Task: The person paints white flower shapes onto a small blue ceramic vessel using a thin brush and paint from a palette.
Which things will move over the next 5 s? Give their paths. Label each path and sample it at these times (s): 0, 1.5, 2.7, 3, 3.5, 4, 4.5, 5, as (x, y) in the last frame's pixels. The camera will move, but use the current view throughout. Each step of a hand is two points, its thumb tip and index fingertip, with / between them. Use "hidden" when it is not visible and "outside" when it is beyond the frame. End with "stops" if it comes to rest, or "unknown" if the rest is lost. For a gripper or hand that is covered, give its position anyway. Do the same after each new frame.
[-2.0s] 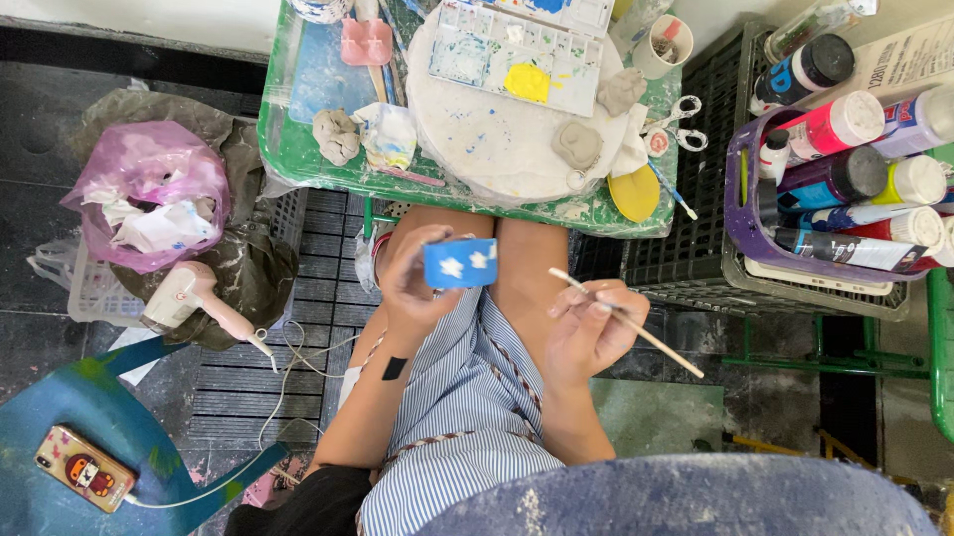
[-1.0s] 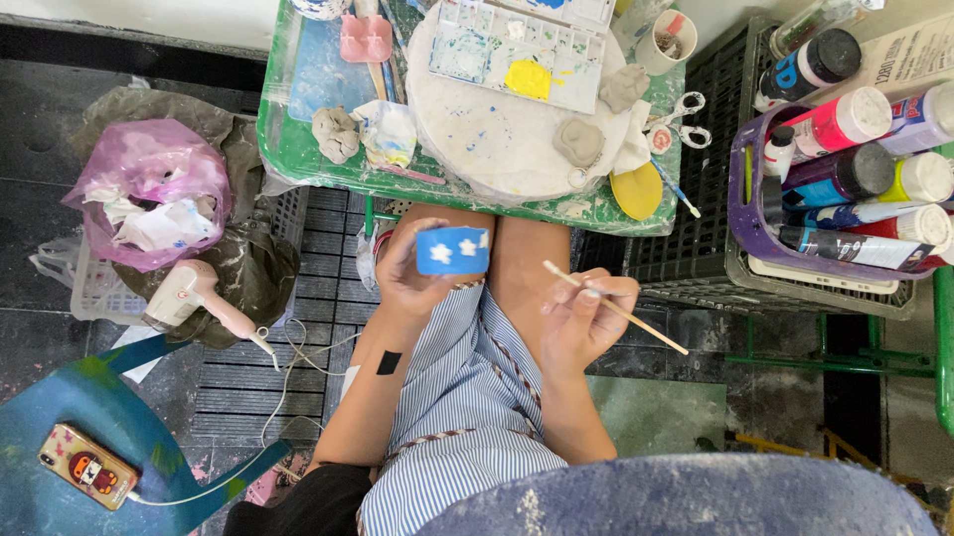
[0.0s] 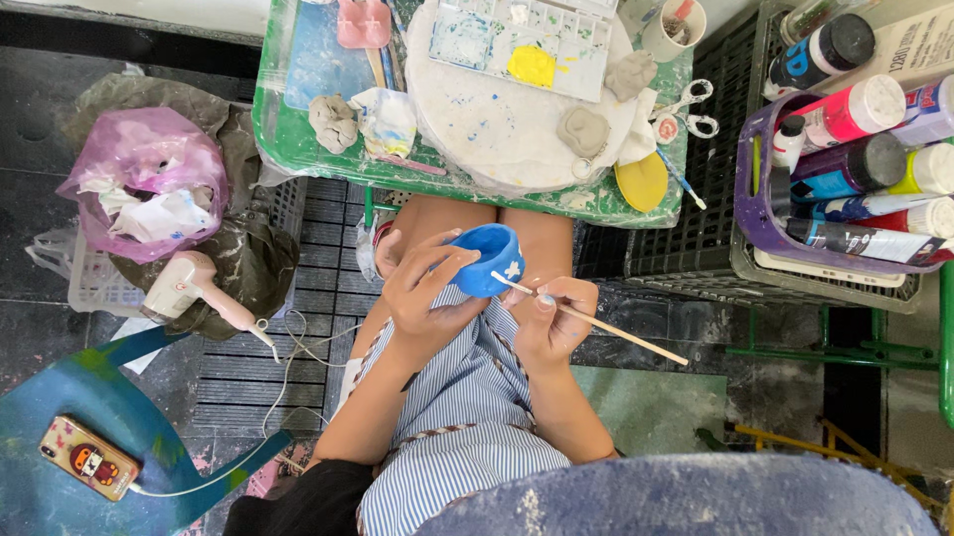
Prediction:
small blue ceramic vessel: (486, 259) (454, 243) (482, 260) stops
thin wooden paintbrush: (590, 319) hidden (573, 341) (570, 342) (569, 338) stops
left hand: (492, 287)/(474, 255) (460, 272)/(439, 241) (485, 289)/(469, 259) stops
right hand: (541, 298)/(547, 289) (585, 139)/(588, 144) (538, 310)/(538, 300) stops

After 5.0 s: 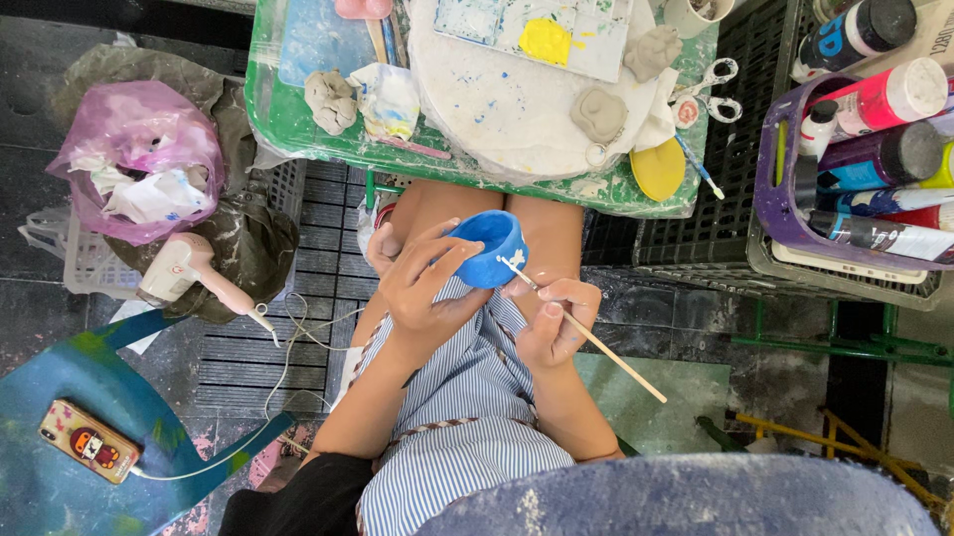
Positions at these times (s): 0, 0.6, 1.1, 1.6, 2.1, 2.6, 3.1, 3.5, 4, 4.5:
thin wooden paintbrush: (584, 331) (580, 329) (584, 329) (583, 328) (584, 327) (582, 327) (601, 315) (614, 289) (615, 286) (620, 284)
right hand: (550, 301)/(549, 290) (545, 299)/(544, 289) (548, 299)/(544, 290) (548, 301)/(547, 288) (547, 298)/(546, 287) (550, 300)/(547, 288) (574, 295)/(568, 283) (574, 278)/(566, 269) (571, 274)/(564, 266) (576, 272)/(567, 261)

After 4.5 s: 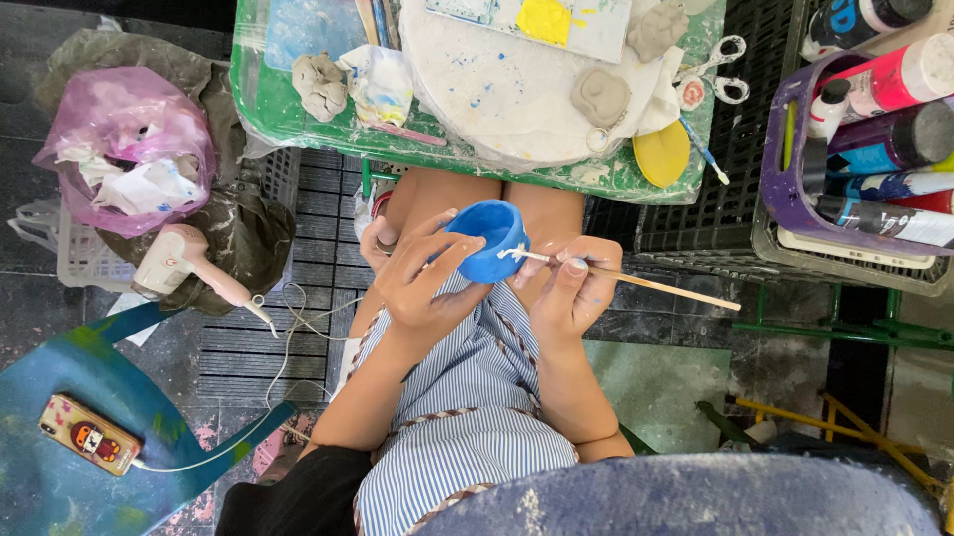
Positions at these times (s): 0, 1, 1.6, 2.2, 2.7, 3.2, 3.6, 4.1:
thin wooden paintbrush: (623, 277) (623, 277) (619, 281) (612, 287) (613, 284) (610, 288) (592, 324) (585, 319)
right hand: (577, 264)/(568, 253) (586, 270)/(573, 257) (578, 268)/(569, 256) (570, 273)/(564, 262) (572, 269)/(563, 259) (570, 272)/(563, 262) (558, 299)/(557, 281) (550, 296)/(548, 280)

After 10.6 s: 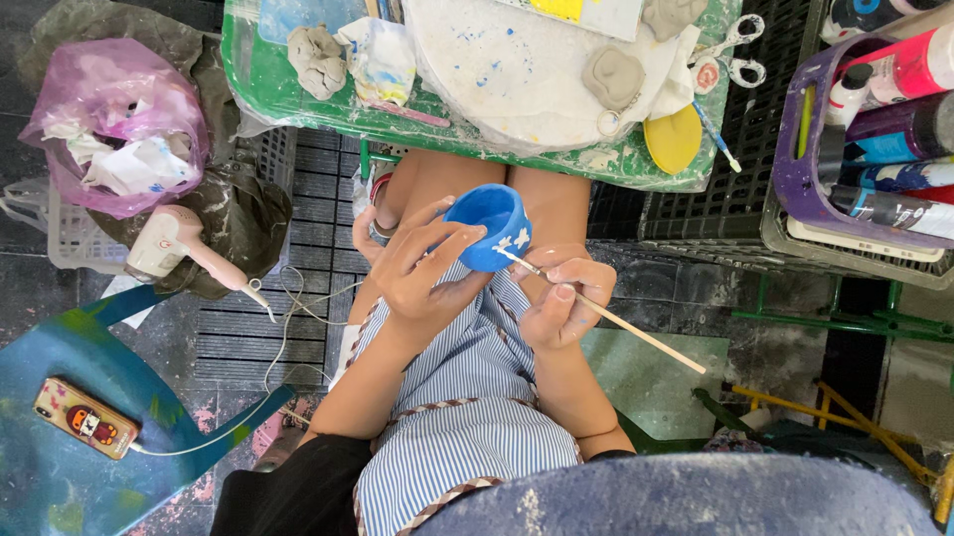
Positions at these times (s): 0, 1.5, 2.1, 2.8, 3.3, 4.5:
thin wooden paintbrush: (599, 310) (625, 268) (606, 294) (611, 290) (616, 289) (634, 263)
left hand: (497, 257)/(477, 237) (489, 259)/(468, 216) (496, 256)/(476, 229) stops
right hand: (561, 283)/(560, 271) (586, 248)/(589, 239) (538, 267)/(551, 261) (544, 262)/(555, 256) (550, 262)/(562, 256) (553, 257)/(556, 250)

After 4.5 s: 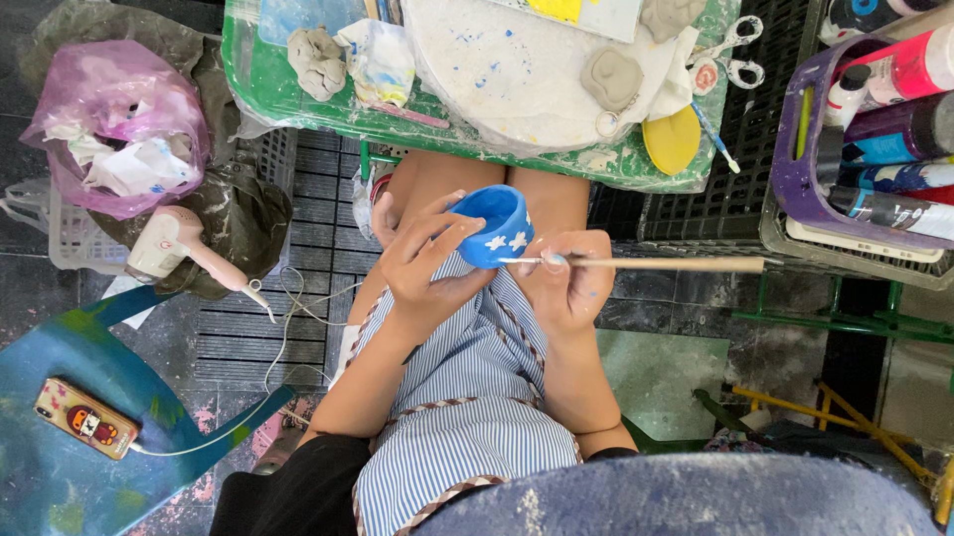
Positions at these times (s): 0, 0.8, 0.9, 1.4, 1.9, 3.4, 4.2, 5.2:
right hand: (551, 256)/(555, 250) (550, 243)/(552, 240) (551, 242)/(552, 239) (551, 240)/(554, 239) (557, 246)/(559, 242) (553, 243)/(556, 239) (560, 245)/(556, 242) (566, 240)/(560, 237)

